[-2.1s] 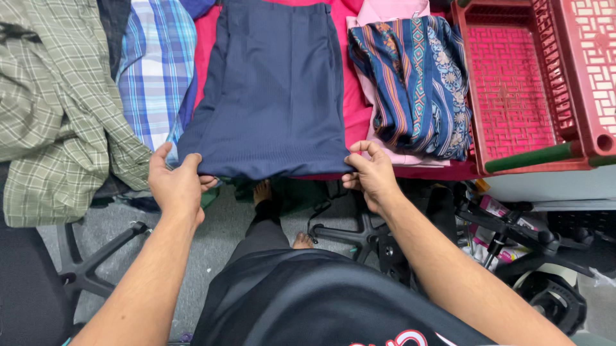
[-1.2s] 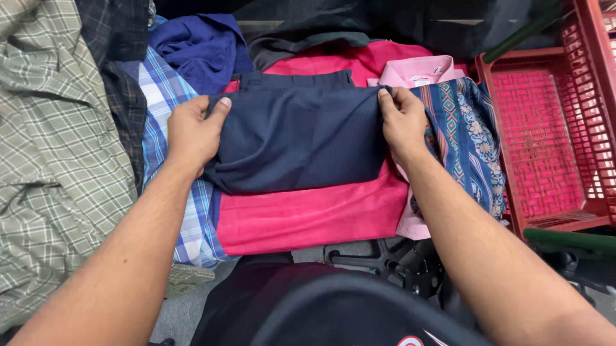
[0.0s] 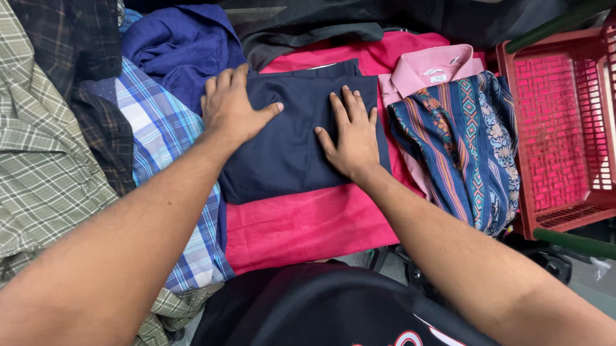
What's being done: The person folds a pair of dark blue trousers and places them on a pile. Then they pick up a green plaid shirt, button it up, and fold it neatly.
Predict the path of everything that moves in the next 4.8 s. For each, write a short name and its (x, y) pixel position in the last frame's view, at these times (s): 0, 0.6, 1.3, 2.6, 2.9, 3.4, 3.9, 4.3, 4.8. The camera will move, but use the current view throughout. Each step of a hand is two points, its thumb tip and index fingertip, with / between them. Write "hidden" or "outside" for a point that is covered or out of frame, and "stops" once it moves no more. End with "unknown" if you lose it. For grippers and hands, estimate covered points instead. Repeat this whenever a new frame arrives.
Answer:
dark blue trousers: (300, 133) (305, 136) (368, 159) (562, 218) (482, 171) (481, 173) (482, 172) (499, 177) (521, 211)
left hand: (278, 109)/(244, 66) (274, 105)/(236, 97) (395, 244)/(393, 209) (503, 216)/(492, 164) (453, 202)/(411, 155) (432, 217)/(402, 163) (440, 217)/(417, 205) (424, 225)/(406, 228) (406, 227)/(395, 227)
right hand: (318, 130)/(333, 92) (317, 156)/(326, 128) (370, 138)/(350, 135) outside/(576, 155) (547, 140)/(540, 144) (523, 170)/(542, 174) (508, 189)/(531, 189) (513, 188)/(575, 193) (465, 201)/(505, 179)

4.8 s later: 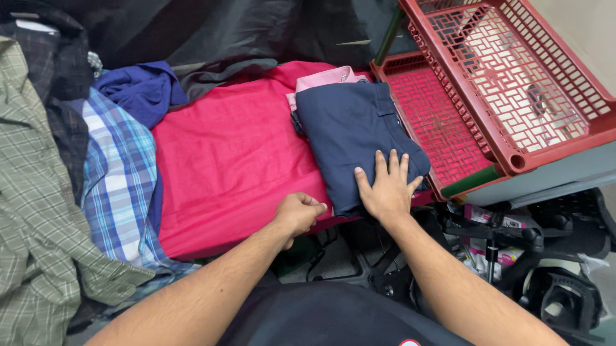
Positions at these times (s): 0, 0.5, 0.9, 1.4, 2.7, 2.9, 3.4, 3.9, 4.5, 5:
green plaid shirt: (40, 216) (40, 216) (40, 216) (40, 216) (21, 254) (62, 278) (78, 230) (139, 189) (127, 195) (154, 214)
left hand: (325, 205)/(319, 211) (270, 222)/(272, 223) (216, 200)/(218, 199) (90, 145)/(68, 138) (146, 213)/(162, 212) (153, 230)/(171, 228) (186, 158)/(187, 154) (216, 202)/(206, 188) (133, 198)/(77, 160) (229, 289)/(248, 274)
right hand: (357, 171)/(382, 149) (291, 194)/(300, 174) (238, 180)/(247, 161) (177, 171)/(188, 155) (176, 200)/(135, 204) (219, 234)/(191, 231) (274, 107)/(245, 112) (280, 117)/(281, 109) (225, 187)/(235, 197) (231, 173)/(223, 181)

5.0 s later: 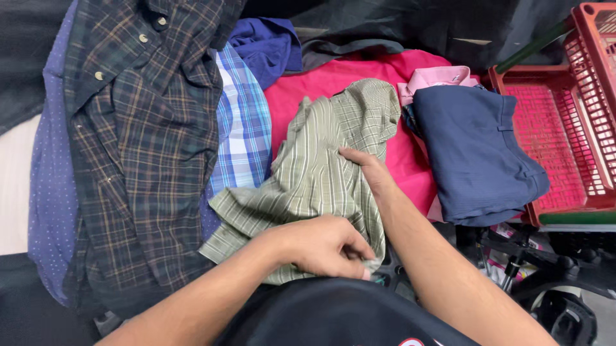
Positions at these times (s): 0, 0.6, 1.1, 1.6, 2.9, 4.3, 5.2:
green plaid shirt: (318, 183) (351, 207) (365, 268) (448, 341) (391, 264) (330, 149) (356, 156)
left hand: (364, 270)/(370, 256) (307, 143)/(316, 159) (391, 262)/(396, 227) (396, 295)/(396, 245) (281, 309)/(304, 280) (252, 49)/(236, 41) (277, 163)/(267, 162)
right hand: (340, 149)/(321, 154) (392, 228)/(358, 198) (388, 231)/(369, 200) outside/(513, 333) (484, 167)/(465, 173) unknown

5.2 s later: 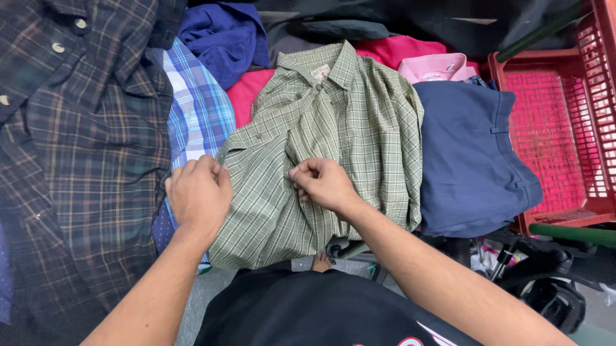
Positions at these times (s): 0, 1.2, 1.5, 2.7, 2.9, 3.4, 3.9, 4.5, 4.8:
green plaid shirt: (322, 159) (314, 167) (311, 166) (324, 156) (325, 164) (330, 174) (329, 174) (332, 159) (335, 160)
left hand: (227, 170)/(215, 169) (293, 119)/(290, 118) (293, 109)/(295, 99) (320, 91)/(320, 95) (320, 98)/(323, 102) (327, 111)/(328, 113) (330, 113)/(326, 110) (334, 95)/(330, 87) (335, 102)/(332, 90)
right hand: (293, 171)/(293, 178) (313, 136)/(323, 141) (315, 104)/(307, 80) (336, 104)/(335, 102) (333, 111)/(333, 107) (337, 127)/(337, 118) (339, 129)/(337, 120) (339, 107)/(341, 95) (343, 113)/(344, 98)

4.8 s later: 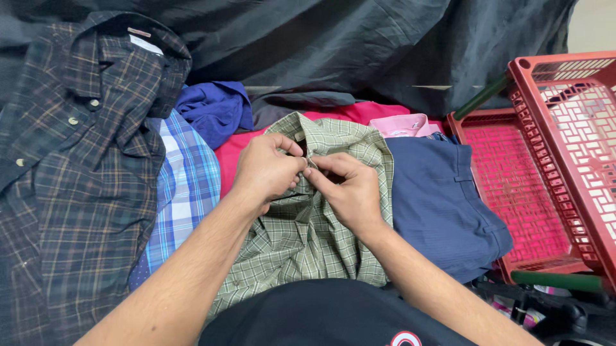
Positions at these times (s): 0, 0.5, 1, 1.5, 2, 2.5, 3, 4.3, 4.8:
green plaid shirt: (306, 213) (319, 224) (326, 232) (317, 232) (310, 237) (298, 239) (297, 236) (302, 236) (298, 229)
left hand: (303, 164)/(301, 155) (311, 176)/(314, 151) (315, 188)/(318, 173) (307, 180)/(306, 174) (289, 188)/(294, 184) (282, 192)/(293, 187) (289, 187)/(290, 172) (293, 171)/(295, 162) (285, 169)/(292, 157)
right hand: (308, 173)/(310, 161) (320, 181)/(323, 174) (324, 186)/(326, 177) (320, 180)/(318, 171) (296, 195)/(299, 185) (293, 197)/(301, 189) (299, 186)/(304, 175) (305, 171)/(312, 169) (299, 168)/(298, 161)

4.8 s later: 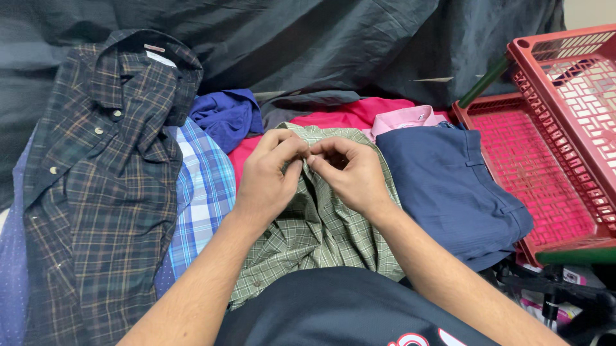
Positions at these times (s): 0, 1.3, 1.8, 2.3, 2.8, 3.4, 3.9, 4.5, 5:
green plaid shirt: (316, 216) (317, 206) (314, 204) (309, 205) (310, 207) (311, 209) (312, 204) (316, 212) (314, 214)
left hand: (299, 160)/(305, 148) (308, 130)/(306, 125) (300, 114)/(295, 110) (298, 111)/(295, 108) (300, 174)/(276, 167) (310, 178)/(293, 180) (297, 173)/(288, 173) (306, 180)/(299, 170) (299, 188)/(291, 173)
right hand: (311, 158)/(310, 153) (326, 169)/(323, 158) (321, 166)/(326, 162) (328, 159)/(329, 169) (331, 165)/(328, 170) (331, 169)/(328, 173) (321, 170)/(320, 177) (313, 181)/(313, 185) (308, 185)/(310, 191)

